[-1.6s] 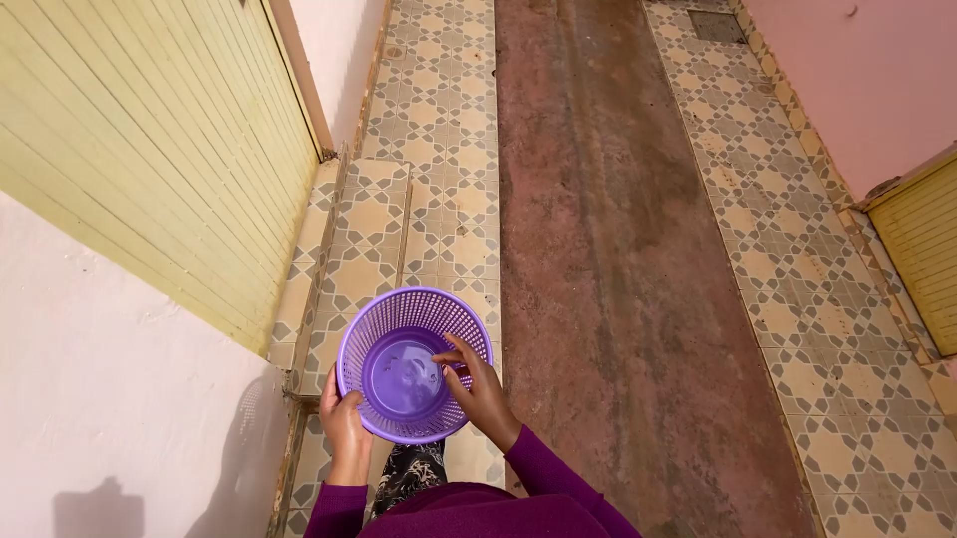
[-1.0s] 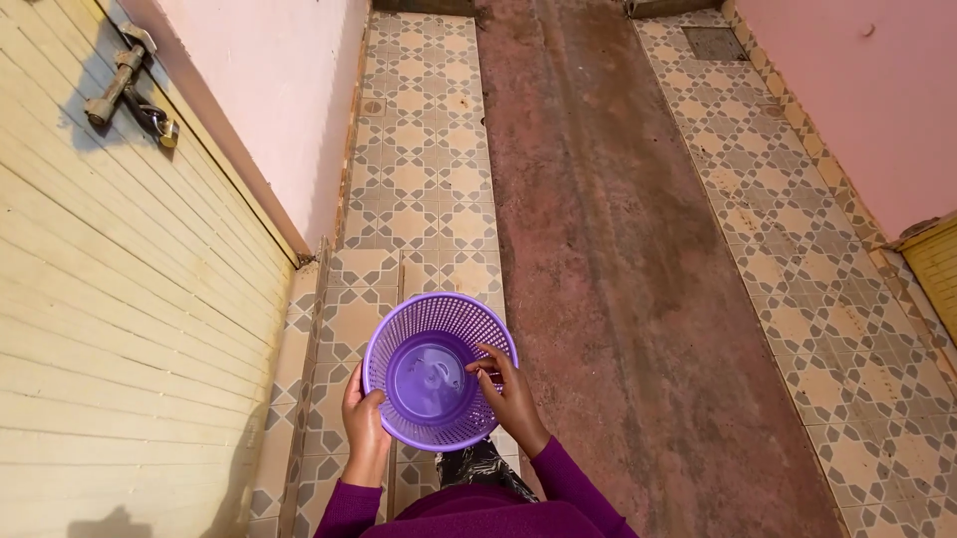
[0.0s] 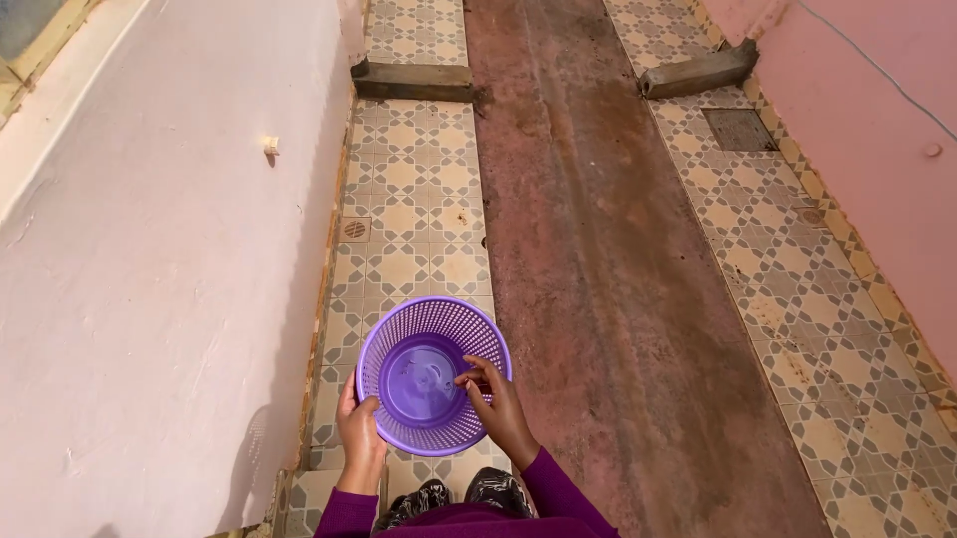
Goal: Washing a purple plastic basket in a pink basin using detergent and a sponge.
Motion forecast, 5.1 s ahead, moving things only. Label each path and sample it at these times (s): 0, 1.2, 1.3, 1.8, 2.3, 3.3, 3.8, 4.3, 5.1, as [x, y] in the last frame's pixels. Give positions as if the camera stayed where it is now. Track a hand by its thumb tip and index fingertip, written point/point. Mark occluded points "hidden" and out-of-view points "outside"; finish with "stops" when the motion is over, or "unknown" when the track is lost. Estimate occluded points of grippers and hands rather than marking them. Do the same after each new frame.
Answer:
purple plastic basket: [432, 377] [431, 68] [431, 51] outside outside outside outside outside outside
left hand: [379, 398]/[365, 363] [399, 71]/[389, 58] [400, 54]/[391, 42] outside outside outside outside outside outside
right hand: [469, 383]/[466, 357] [459, 42]/[456, 35] [456, 24]/[453, 17] outside outside outside outside outside outside

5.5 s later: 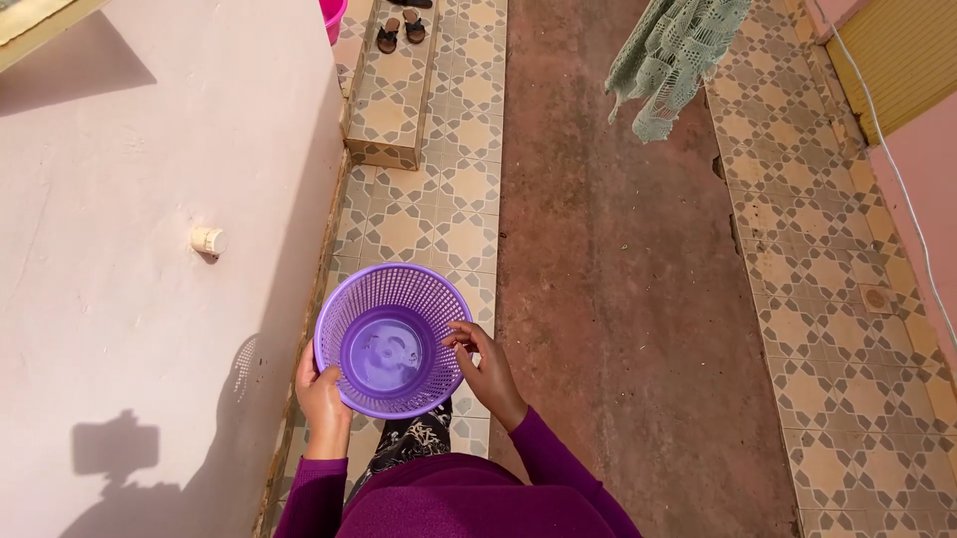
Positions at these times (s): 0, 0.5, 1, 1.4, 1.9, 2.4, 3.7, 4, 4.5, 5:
purple plastic basket: [393, 341] [407, 194] [409, 88] [396, 24] outside outside outside outside outside outside
left hand: [340, 370]/[325, 330] [364, 189]/[349, 162] [380, 81]/[360, 61] [369, 14]/outside outside outside outside outside outside outside
right hand: [457, 344]/[450, 322] [458, 148]/[454, 133] outside outside outside outside outside outside outside outside

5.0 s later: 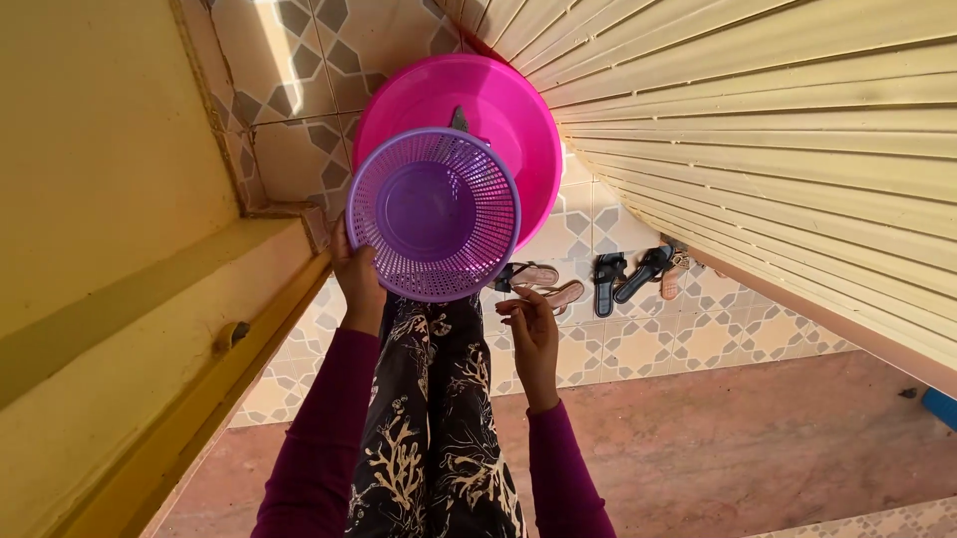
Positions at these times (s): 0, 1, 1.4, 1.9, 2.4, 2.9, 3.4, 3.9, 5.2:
purple plastic basket: [434, 215] [419, 149] [406, 154] [409, 141] [421, 145] [471, 154] stops
purple detergent sachet: [472, 158] [472, 158] [472, 158] [495, 176] [479, 200] [463, 224] [448, 247] [441, 232] [412, 203]
left hand: [374, 251]/[354, 206] [370, 195]/[343, 156] [347, 199]/[327, 170] [355, 193]/[339, 183] [355, 206]/[367, 188] [408, 215]/[408, 214] [434, 226]/[437, 231] [440, 218]/[443, 214] [400, 214]/[408, 213]
right hand: [516, 308]/[516, 291] [456, 251]/[459, 238] [463, 236]/[471, 220] [470, 198]/[480, 177] [464, 224]/[466, 220] [480, 208]/[480, 204] [470, 233]/[470, 229] [459, 231]/[462, 222] [467, 231]/[468, 227]

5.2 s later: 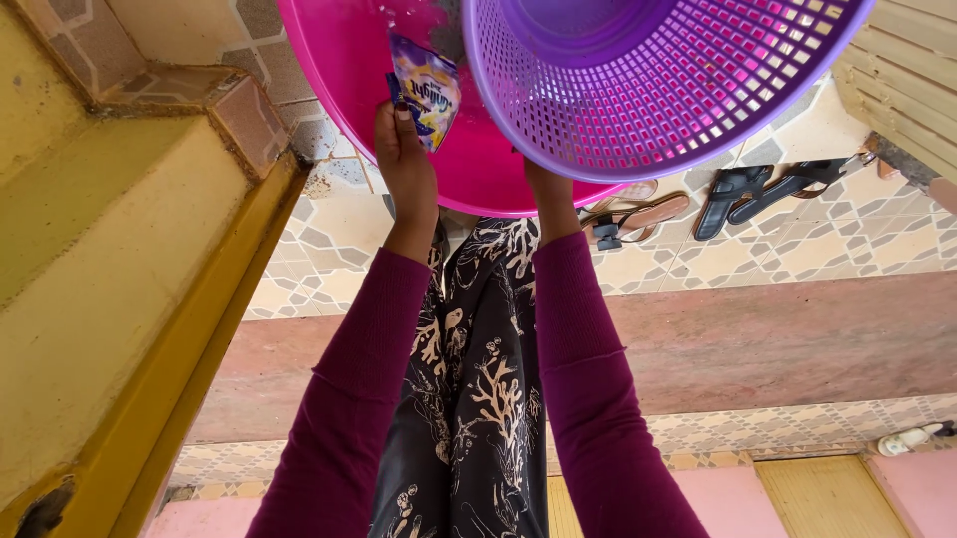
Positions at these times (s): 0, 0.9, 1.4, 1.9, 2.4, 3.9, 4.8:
purple detergent sachet: [425, 93] [468, 93] [464, 94] [472, 98] [474, 107] [467, 126] [472, 105]
left hand: [402, 111]/[418, 108] [457, 140]/[455, 128] [451, 130]/[450, 111] [462, 114]/[464, 91] [454, 104]/[453, 90] [449, 92]/[461, 83] [454, 114]/[433, 67]
right hand: [523, 129]/[525, 122] [468, 123]/[471, 95] [482, 110]/[474, 96] [476, 113]/[473, 98] [471, 116]/[482, 85] [489, 106]/[482, 83] [476, 106]/[501, 80]

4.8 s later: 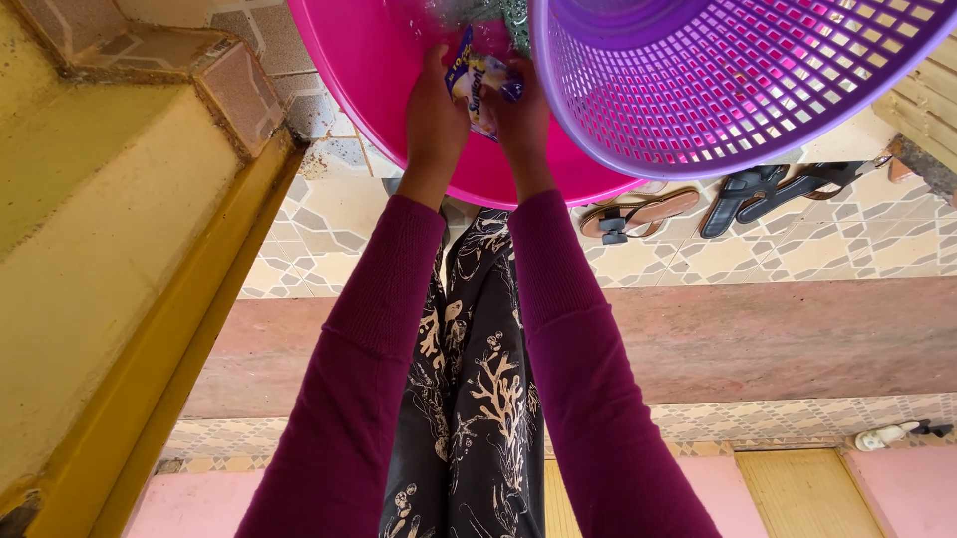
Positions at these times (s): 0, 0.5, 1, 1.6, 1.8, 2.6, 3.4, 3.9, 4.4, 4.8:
purple detergent sachet: [480, 87] [481, 95] [483, 101] [478, 79] [477, 89] [475, 94] hidden hidden hidden [494, 116]
left hand: [461, 95]/[440, 44] [463, 78]/[464, 56] [469, 79]/[476, 80] [468, 79]/[469, 60] [475, 90]/[476, 77] [476, 90]/[485, 89] [477, 96]/[462, 84] [495, 99]/[475, 62] [469, 83]/[451, 46] [471, 79]/[462, 60]
right hand: [484, 87]/[511, 62] [488, 82]/[500, 68] [491, 129]/[500, 107] [496, 101]/[493, 87] [489, 109]/[488, 102] [491, 100]/[490, 91] [493, 118]/[501, 107] [493, 107]/[492, 108] [516, 108]/[513, 110] [507, 108]/[509, 92]

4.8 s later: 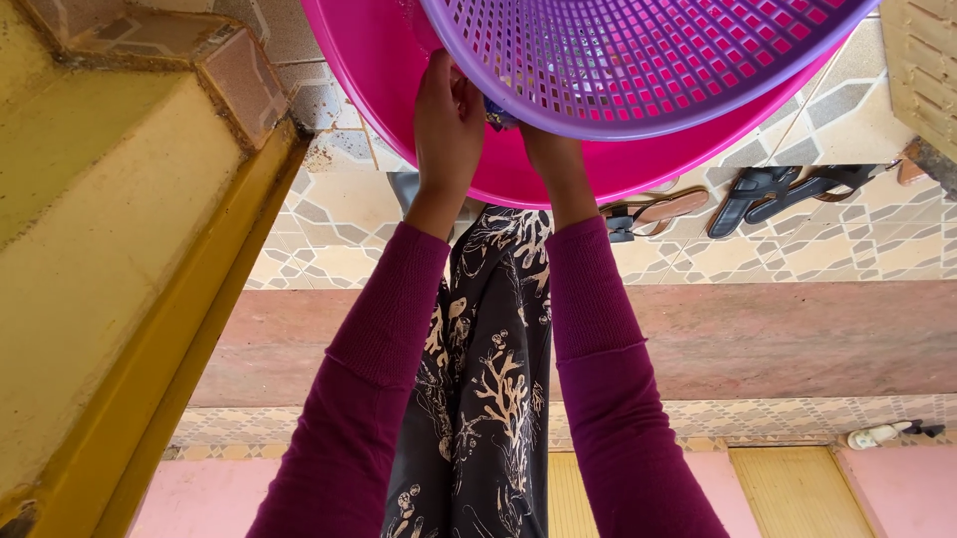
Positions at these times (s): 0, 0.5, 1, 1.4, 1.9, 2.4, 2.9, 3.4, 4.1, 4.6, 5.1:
purple detergent sachet: [499, 115] [486, 104] [505, 134] [496, 129] [508, 130] [510, 128] [489, 117] [470, 107] [510, 141] [555, 147] [554, 151]
left hand: [477, 77]/[468, 57] [469, 89]/[464, 65] [496, 94]/[491, 72] [485, 80]/[481, 68] [495, 86]/[478, 72] [484, 70]/[481, 67] [454, 74]/[429, 23] [450, 69]/[411, 25] [516, 166]/[498, 107] [523, 169]/[535, 143] [523, 154]/[528, 129]
right hand: [513, 106]/[515, 89] [499, 109]/[508, 82] [519, 93]/[521, 84] [519, 95]/[520, 82] [533, 93]/[534, 79] [535, 90]/[533, 78] [529, 82]/[529, 77] [507, 88]/[502, 77] [546, 146]/[542, 132] [586, 146]/[576, 137] [604, 146]/[593, 140]

